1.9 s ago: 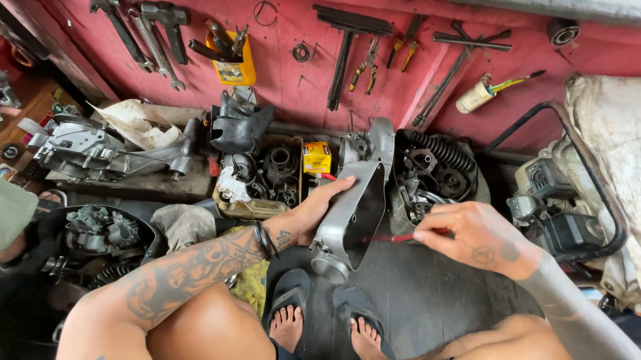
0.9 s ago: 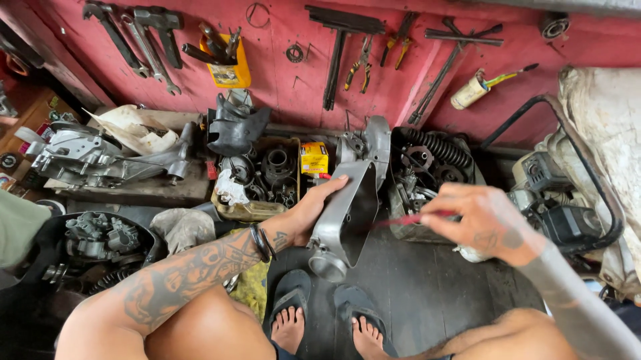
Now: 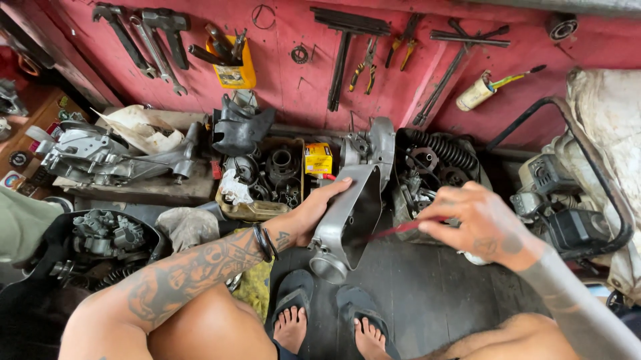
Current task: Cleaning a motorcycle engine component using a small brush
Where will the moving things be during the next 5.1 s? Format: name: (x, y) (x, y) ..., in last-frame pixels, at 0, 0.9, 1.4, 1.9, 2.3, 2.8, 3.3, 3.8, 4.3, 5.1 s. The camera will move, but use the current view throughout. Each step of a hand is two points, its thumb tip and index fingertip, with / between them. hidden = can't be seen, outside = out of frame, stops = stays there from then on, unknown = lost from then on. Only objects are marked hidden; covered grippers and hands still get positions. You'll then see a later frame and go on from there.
red toothbrush: (405, 228) (393, 237) (404, 223) (407, 217) (402, 232) (405, 221) (408, 215) (400, 230) (394, 242) (401, 233)
left hand: (344, 181)/(355, 203) (349, 181)/(349, 195) (350, 177)/(349, 192) (348, 176)/(347, 191) (348, 175)/(347, 191) (349, 172)/(347, 188) (347, 171)/(345, 186) (350, 172)/(347, 189) (347, 176)/(344, 191) (350, 179)/(345, 194)
right hand: (429, 228)/(426, 220) (414, 235)/(412, 229) (425, 222)/(428, 219) (427, 213)/(430, 214) (420, 233)/(421, 230) (425, 222)/(423, 224) (428, 217)/(427, 216) (418, 229)/(417, 230) (412, 243)/(410, 244) (420, 235)/(419, 235)

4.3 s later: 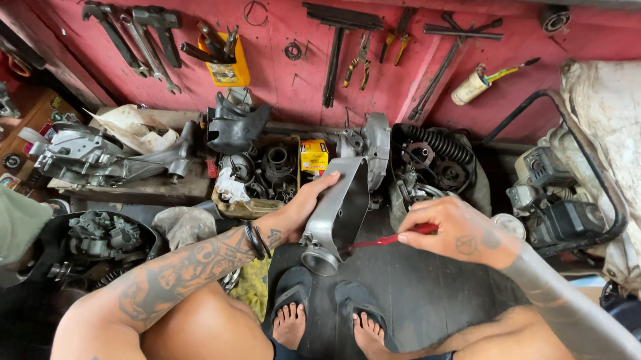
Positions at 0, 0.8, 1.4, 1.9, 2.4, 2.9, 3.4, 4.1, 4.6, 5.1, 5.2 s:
red toothbrush: (389, 239) (395, 230) (391, 231) (406, 218) (393, 231) (383, 244) (388, 230) (382, 233) (380, 247) (388, 233) (380, 247)
right hand: (406, 239)/(404, 240) (414, 231)/(413, 231) (412, 234)/(411, 233) (426, 224)/(427, 221) (412, 232)/(411, 233) (402, 249)/(409, 247) (406, 237)/(410, 233) (401, 235)/(404, 235) (398, 248)/(405, 252) (405, 233)/(405, 239) (396, 250)/(398, 249)

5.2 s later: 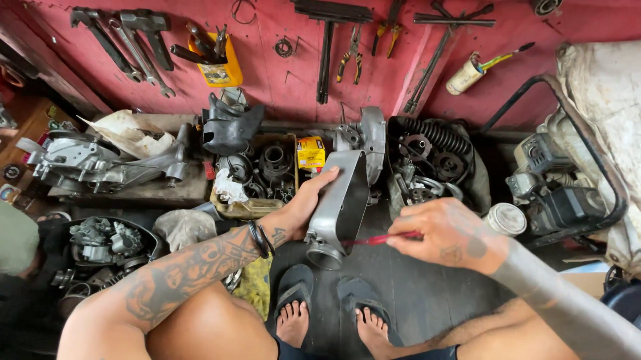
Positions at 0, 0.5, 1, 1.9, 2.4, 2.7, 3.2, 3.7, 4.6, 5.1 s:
red toothbrush: (380, 239) (386, 229) (394, 214) (393, 218) (395, 213) (393, 217) (393, 220) (391, 227) stops
left hand: (341, 169)/(341, 183) (340, 169)/(341, 185) (339, 168)/(340, 184) (340, 169)/(341, 185) (337, 168)/(340, 185) (339, 167)/(341, 184) (338, 167)/(342, 184) (338, 168)/(341, 186) (337, 166)/(342, 183) (331, 158)/(338, 171)
right hand: (396, 241)/(398, 240) (400, 231)/(403, 234) (412, 216)/(415, 221) (411, 223)/(413, 224) (416, 220)/(417, 216) (414, 223)/(413, 222) (411, 224)/(411, 225) (409, 230)/(408, 234) (412, 231)/(412, 236) (410, 234)/(417, 239)

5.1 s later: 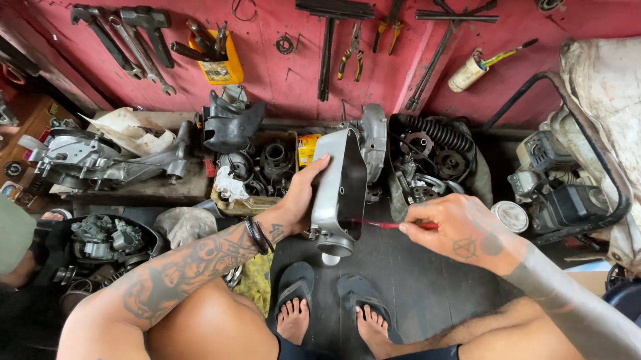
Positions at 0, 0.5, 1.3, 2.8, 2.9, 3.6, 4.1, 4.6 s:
silver metal engine housing: (339, 190) (336, 190) (337, 199) (341, 203) stops
red toothbrush: (390, 225) (385, 235) (391, 228) (400, 216) (394, 229) (401, 213) (400, 212) (389, 236)
left hand: (331, 153)/(338, 167) (332, 153)/(336, 165) (339, 161)/(343, 175) (342, 169)/(343, 183) (343, 169)/(343, 182) (342, 166)/(343, 181) stops
right hand: (410, 230)/(416, 234) (404, 235)/(405, 243) (408, 235)/(407, 230) (419, 222)/(422, 224) (412, 236)/(416, 232) (423, 221)/(423, 221) (422, 219)/(422, 217) (406, 241)/(405, 243)

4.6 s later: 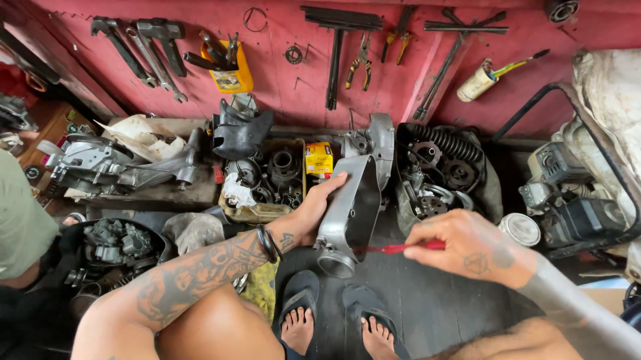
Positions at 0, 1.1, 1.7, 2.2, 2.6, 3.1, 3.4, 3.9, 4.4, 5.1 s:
silver metal engine housing: (349, 213) (348, 218) (350, 218) (349, 215) (342, 218) (340, 232) (342, 234) (342, 219) (349, 214) (340, 225)
red toothbrush: (396, 248) (408, 233) (413, 225) (411, 222) (402, 232) (412, 230) (418, 229) (404, 254) (423, 232) (378, 239)
left hand: (348, 173)/(350, 188) (343, 180)/(361, 199) (345, 179)/(365, 198) (341, 179)/(361, 194) (334, 179)/(354, 196) (331, 193)/(354, 208) (332, 196)/(354, 210) (345, 182)/(348, 187) (346, 183)/(346, 184) (339, 203)/(333, 200)
right hand: (413, 254)/(412, 256) (424, 241)/(424, 238) (431, 234)/(431, 233) (430, 228)/(430, 231) (424, 241)/(421, 239) (435, 238)/(433, 235) (442, 238)/(438, 235) (425, 262)/(418, 259) (450, 240)/(442, 228) (391, 231)/(397, 231)

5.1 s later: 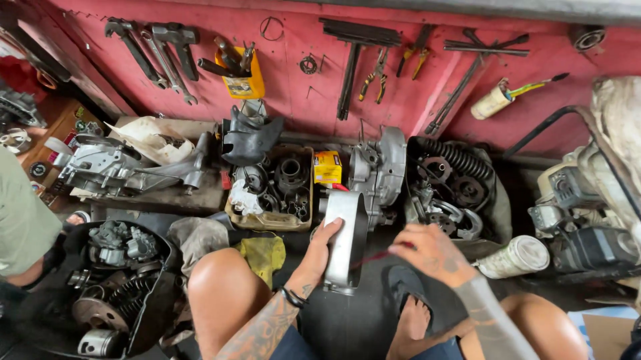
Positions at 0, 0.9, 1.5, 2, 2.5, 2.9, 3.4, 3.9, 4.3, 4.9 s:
silver metal engine housing: (344, 240) (332, 238) (332, 242) (338, 247) (342, 259) (340, 260) (341, 258) stops
red toothbrush: (379, 256) (367, 254) (363, 260) (368, 253) (380, 245) (378, 250) (370, 263) (367, 270) (362, 279) (362, 276)
left hand: (344, 220)/(338, 215) (330, 219)/(327, 212) (330, 223)/(327, 215) (333, 228)/(333, 229) (341, 228)/(341, 243) (339, 230)/(336, 245) (341, 230)/(336, 236) (339, 229)/(333, 235) (331, 233)/(345, 247) (338, 230)/(335, 232)
right hand: (391, 250)/(397, 251) (374, 251)/(381, 249) (367, 256)/(378, 256) (377, 246)/(387, 247) (394, 240)/(400, 238) (386, 244)/(397, 245) (375, 256)/(390, 255) (369, 265)/(384, 262) (370, 274)/(377, 270) (365, 275)/(377, 269)

